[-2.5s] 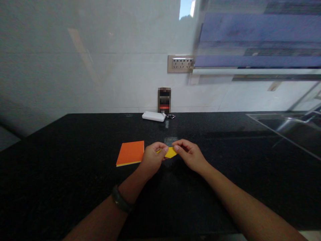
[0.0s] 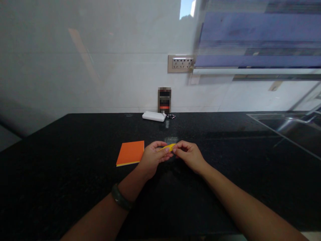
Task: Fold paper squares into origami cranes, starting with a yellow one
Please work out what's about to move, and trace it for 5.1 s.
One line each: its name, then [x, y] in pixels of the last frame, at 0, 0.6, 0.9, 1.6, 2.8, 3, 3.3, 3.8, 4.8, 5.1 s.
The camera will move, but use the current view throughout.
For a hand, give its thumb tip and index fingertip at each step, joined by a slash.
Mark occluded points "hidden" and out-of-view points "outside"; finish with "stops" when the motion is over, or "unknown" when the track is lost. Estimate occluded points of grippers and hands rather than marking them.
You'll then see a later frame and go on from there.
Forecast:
left hand: [170, 148]/[166, 145] [169, 148]/[167, 148] [169, 146]/[170, 148] [168, 150]/[170, 152] [170, 147]/[171, 153] [171, 149]/[172, 153] [171, 150]/[174, 152] [171, 150]/[173, 150] [168, 150]/[173, 154] [168, 152]/[172, 154]
right hand: [173, 149]/[173, 151] [174, 151]/[169, 146] [173, 151]/[168, 149] [173, 150]/[172, 154] [174, 147]/[174, 148] [174, 147]/[175, 147] [174, 146]/[175, 147] [172, 149]/[174, 148] [174, 150]/[167, 151] [174, 150]/[169, 151]

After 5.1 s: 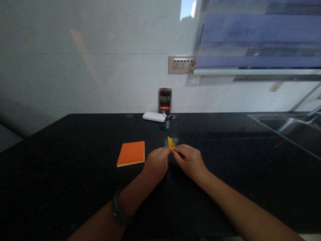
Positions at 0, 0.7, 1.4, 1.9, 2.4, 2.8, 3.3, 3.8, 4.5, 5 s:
folded yellow origami paper: [171, 145] [170, 145] [169, 147] [169, 146] [171, 147] [172, 148] [173, 150] [172, 150] [171, 153] [172, 153]
left hand: [168, 153]/[173, 156] [169, 151]/[172, 155] [168, 152]/[169, 158] [169, 153]/[168, 158] [168, 153]/[169, 157] [170, 150]/[170, 149] [171, 152]/[171, 152] [170, 149]/[169, 148] [171, 151]/[170, 152] [169, 152]/[169, 154]

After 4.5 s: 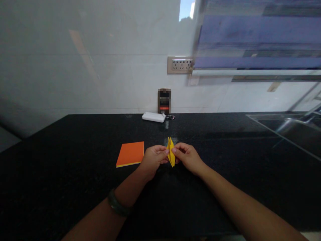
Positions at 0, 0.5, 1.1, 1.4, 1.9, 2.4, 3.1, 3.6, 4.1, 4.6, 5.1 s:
folded yellow origami paper: [171, 152] [172, 152] [174, 152] [172, 154] [174, 157] [173, 158] [174, 159] [175, 160] [174, 159] [173, 160] [175, 151]
left hand: [171, 150]/[169, 151] [168, 151]/[169, 153] [170, 151]/[173, 151] [171, 150]/[169, 147] [171, 150]/[169, 150] [173, 151]/[169, 152] [171, 149]/[171, 148] [170, 149]/[170, 150] [170, 146]/[171, 152] [165, 142]/[169, 151] [172, 150]/[172, 153]
right hand: [171, 149]/[173, 153] [170, 151]/[173, 154] [171, 148]/[174, 153] [169, 153]/[173, 157] [169, 154]/[173, 158] [167, 156]/[175, 159] [170, 156]/[176, 159] [170, 157]/[175, 160] [169, 156]/[176, 159] [168, 158]/[175, 160] [174, 148]/[175, 153]

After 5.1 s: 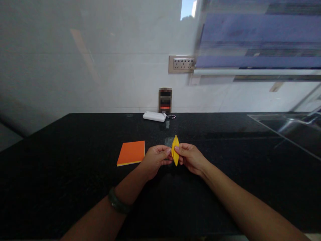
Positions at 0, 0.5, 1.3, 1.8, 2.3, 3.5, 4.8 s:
folded yellow origami paper: [176, 151] [175, 151] [174, 150] [173, 154] [171, 150] [167, 153] [174, 158]
left hand: [172, 150]/[172, 152] [173, 149]/[172, 154] [173, 153]/[175, 153] [176, 152]/[174, 153] [172, 147]/[172, 150] [166, 145]/[168, 150] [174, 154]/[175, 158]
right hand: [174, 148]/[175, 153] [174, 148]/[172, 153] [172, 148]/[174, 151] [169, 153]/[175, 156] [170, 153]/[175, 158] [171, 157]/[169, 148] [171, 154]/[173, 157]

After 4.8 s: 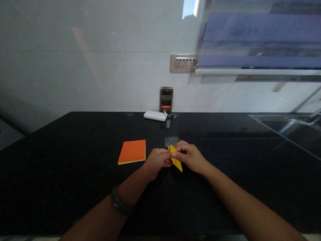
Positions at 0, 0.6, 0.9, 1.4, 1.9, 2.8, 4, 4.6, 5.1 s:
folded yellow origami paper: [176, 158] [176, 159] [176, 159] [175, 156] [173, 157] [176, 149] [175, 156] [173, 154] [173, 157]
left hand: [175, 153]/[176, 158] [174, 149]/[177, 158] [175, 150]/[176, 159] [174, 149]/[173, 160] [171, 148]/[171, 154] [173, 149]/[173, 147] [174, 152]/[171, 148] [174, 149]/[172, 149] [174, 150]/[174, 151]
right hand: [172, 153]/[174, 157] [171, 154]/[176, 154] [171, 155]/[176, 153] [171, 153]/[177, 154] [170, 156]/[173, 159] [175, 147]/[178, 151] [177, 153]/[175, 153] [178, 149]/[171, 144] [174, 152]/[177, 157]

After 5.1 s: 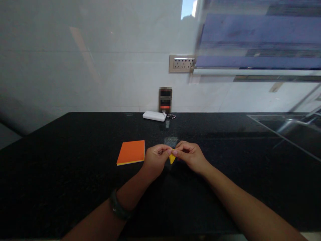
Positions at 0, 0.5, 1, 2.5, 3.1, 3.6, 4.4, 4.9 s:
folded yellow origami paper: [172, 157] [173, 148] [174, 152] [173, 147] [174, 148] [173, 147] [173, 149] [171, 150]
left hand: [172, 150]/[173, 151] [173, 148]/[174, 151] [176, 154]/[173, 163] [171, 149]/[168, 144] [170, 149]/[173, 149] stops
right hand: [173, 151]/[176, 157] [175, 148]/[178, 153] [173, 149]/[177, 155] [175, 149]/[176, 151] [174, 151]/[175, 153] [175, 148]/[173, 147] [173, 152]/[172, 149] [174, 152]/[172, 144]

